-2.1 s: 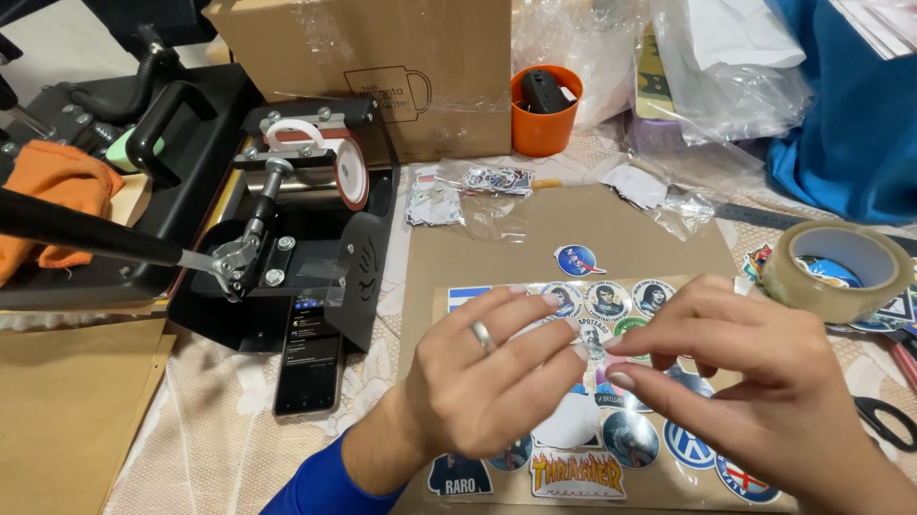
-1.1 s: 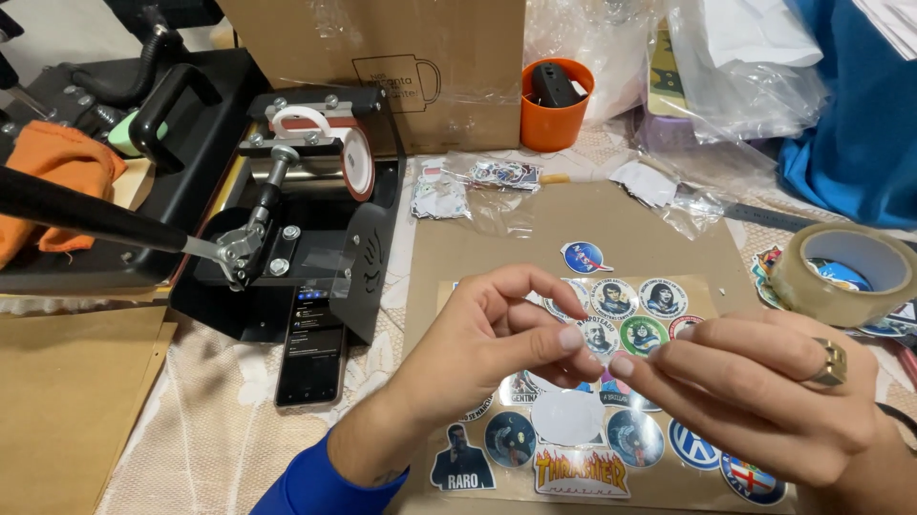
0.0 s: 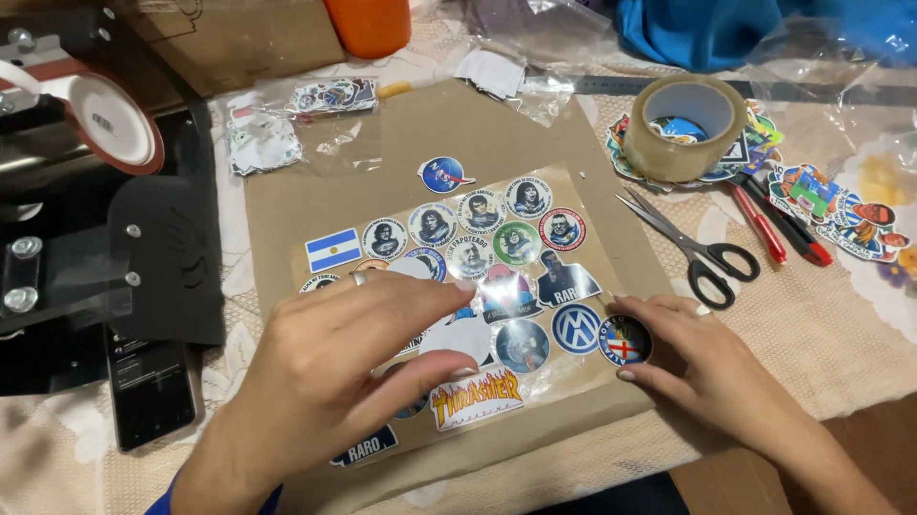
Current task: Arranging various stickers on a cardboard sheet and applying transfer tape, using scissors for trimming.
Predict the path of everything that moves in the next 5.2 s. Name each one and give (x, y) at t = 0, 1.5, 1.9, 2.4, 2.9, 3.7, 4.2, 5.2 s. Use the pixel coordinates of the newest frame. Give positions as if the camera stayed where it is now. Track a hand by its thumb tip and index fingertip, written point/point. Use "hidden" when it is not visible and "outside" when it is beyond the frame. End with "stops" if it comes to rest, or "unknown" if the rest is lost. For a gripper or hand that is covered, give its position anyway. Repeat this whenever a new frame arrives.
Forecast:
round blue Volkswagen sticker: (576, 329) (564, 373) (552, 371) (544, 360) (548, 383) (575, 329) stops
small piece of clear tape: (474, 290) hidden (540, 386) (537, 374) (555, 391) hidden hidden hidden
left hand: (466, 365)/(463, 299) (533, 386)/(560, 372) (519, 387)/(542, 357) (517, 377)/(541, 359) (536, 382)/(559, 367) (547, 397)/(536, 369) (558, 411)/(539, 361) (573, 442)/(561, 344)
right hand: (621, 374)/(612, 298) (615, 464)/(620, 447) (539, 419)/(571, 398) (540, 404)/(557, 383) (610, 391)/(594, 378) (592, 321)/(593, 288) (589, 324)/(595, 297) (583, 352)/(568, 334)

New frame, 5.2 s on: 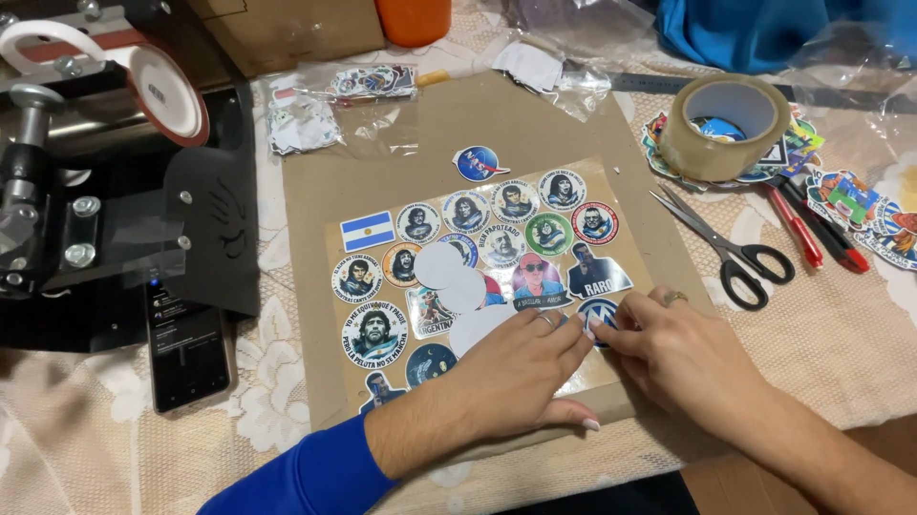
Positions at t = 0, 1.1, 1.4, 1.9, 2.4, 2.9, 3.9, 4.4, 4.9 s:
strip of clear tape: (139, 266) (139, 266) (140, 261) (108, 291) (444, 302) (486, 298) stops
left hand: (598, 428)/(587, 334) (397, 328)/(398, 328) (405, 340)/(401, 340) (405, 334)/(403, 332) (381, 324)/(379, 315) (467, 332)/(471, 337) (465, 312)/(440, 278) (463, 303)/(451, 271) (472, 307)/(472, 297)
right hand: (608, 344)/(592, 326) (220, 241)/(249, 244) (191, 241)/(218, 240) (171, 277)/(186, 270) (520, 290)/(516, 285) (537, 302)/(539, 305) (525, 324)/(522, 293) (526, 308)/(519, 298) (533, 296)/(523, 297)

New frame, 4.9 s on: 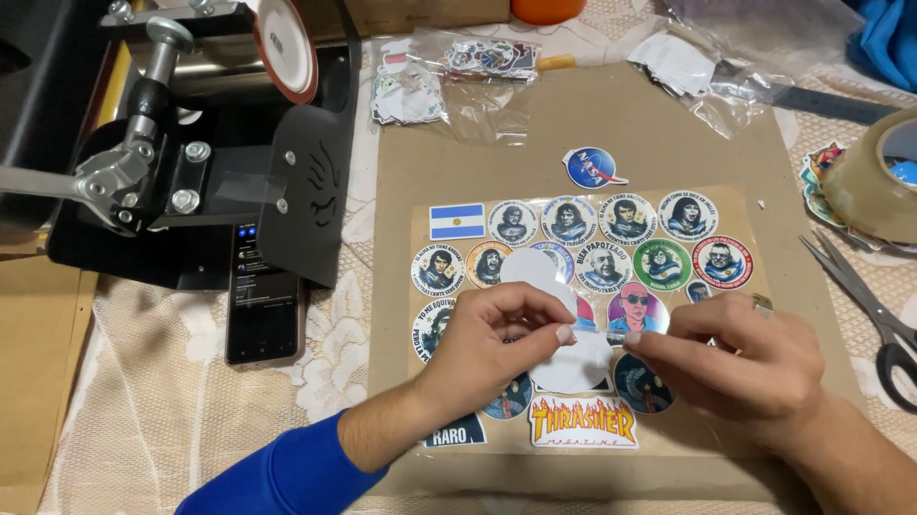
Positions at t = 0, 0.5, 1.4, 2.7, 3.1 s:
strip of clear tape: (599, 336) (607, 338) (602, 330) (589, 383) (596, 409)
black-handled scissors: (884, 318) (884, 318) (884, 318) (884, 318) (889, 339)
left hand: (571, 336)/(572, 324) (566, 337)/(582, 320) (570, 337)/(574, 320) (562, 375)/(561, 372) (561, 406)/(568, 389)
right hand: (650, 342)/(637, 340) (667, 351)/(638, 347) (631, 340)/(634, 335) outside/(916, 327) (908, 389)/(899, 338)

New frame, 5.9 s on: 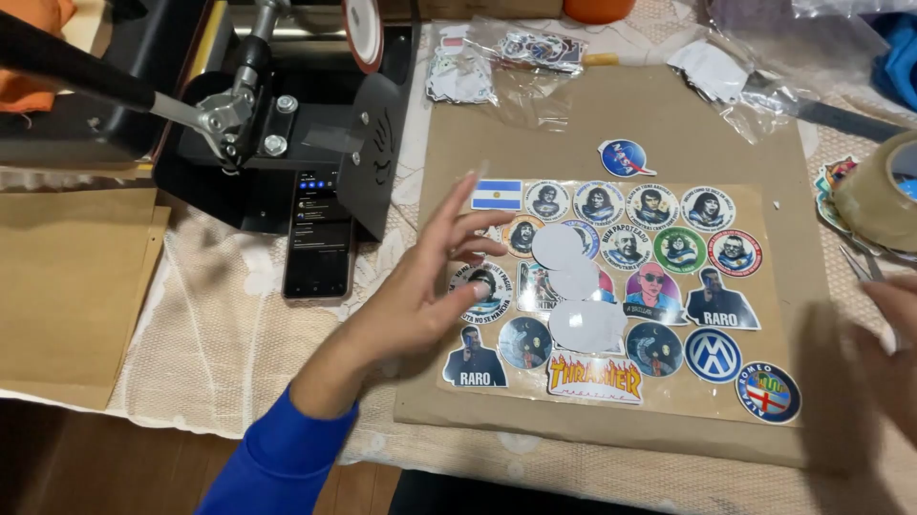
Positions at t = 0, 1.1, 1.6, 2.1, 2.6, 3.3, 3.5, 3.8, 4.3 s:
black-handled scissors: (870, 273) (877, 319) stops
round dark blue picture sticker: (524, 343) (518, 341) (511, 343) (502, 327) stops
white-backed die-cut sticker: (586, 326) (586, 326) (586, 326) (586, 326) (586, 326) (572, 242) stops
left hand: (482, 288)/(470, 174) (484, 384)/(502, 237) (483, 385)/(504, 238) (484, 384)/(505, 239) (483, 383)/(501, 235) (494, 370)/(501, 234) (492, 370)/(501, 238) (522, 371)/(519, 247) (559, 387)/(571, 269)
right hand: (852, 325)/(868, 290) (533, 342)/(527, 335) (537, 348)/(540, 343) (525, 338)/(529, 331) (549, 316)/(565, 282) (606, 251)/(628, 206) (607, 347)/(617, 307) (608, 357)/(624, 336) (607, 327)/(608, 320)

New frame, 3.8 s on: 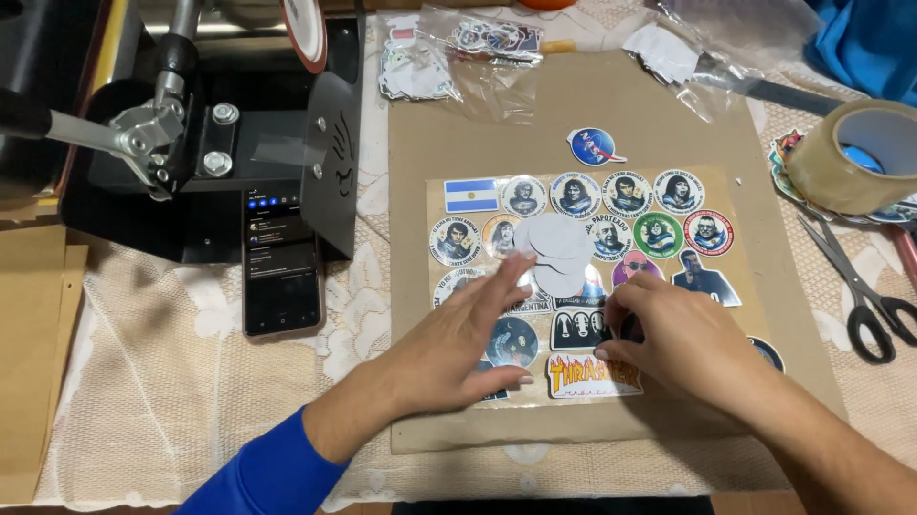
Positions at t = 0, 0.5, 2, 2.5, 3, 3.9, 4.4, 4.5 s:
left hand: (525, 383)/(515, 257) (563, 392)/(567, 272) (584, 383)/(584, 255) (578, 383)/(584, 252) (558, 379)/(534, 232) (540, 401)/(550, 303) (542, 422)/(556, 310) (539, 422)/(552, 311)
right hand: (604, 353)/(617, 329) (603, 324)/(600, 315) (590, 328)/(600, 349) (589, 323)/(599, 352) (598, 316)/(613, 352) (570, 325)/(613, 355) (581, 328)/(625, 344) (564, 320)/(612, 336)

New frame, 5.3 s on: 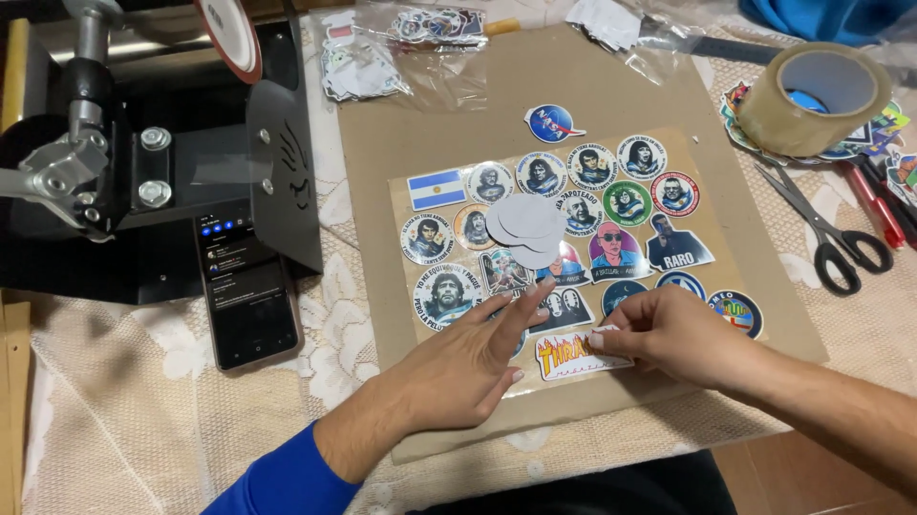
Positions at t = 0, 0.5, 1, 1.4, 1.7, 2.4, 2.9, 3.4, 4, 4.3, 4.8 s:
round dark blue picture sticker: (625, 298) (625, 298) (625, 298) (625, 298) (625, 298) (641, 305) (644, 299) (649, 288) (645, 291) (673, 271) (637, 296)
left hand: (519, 371)/(540, 288) (519, 371)/(539, 289) (509, 343)/(517, 263) (539, 370)/(528, 266) (538, 373)/(524, 261) (577, 414)/(604, 306) (573, 360)/(607, 292) (572, 360)/(606, 290) (570, 363)/(605, 290) (570, 366)/(608, 289) (573, 360)/(586, 271)
right hand: (588, 341)/(625, 357) (585, 335)/(612, 358) (581, 339)/(587, 356) (576, 335)/(600, 357) (583, 341)/(635, 319) (630, 349)/(637, 285) (615, 334)/(626, 285) (638, 314)/(648, 312) (653, 305)/(647, 304) (674, 307)/(675, 295) (628, 350)/(621, 325)

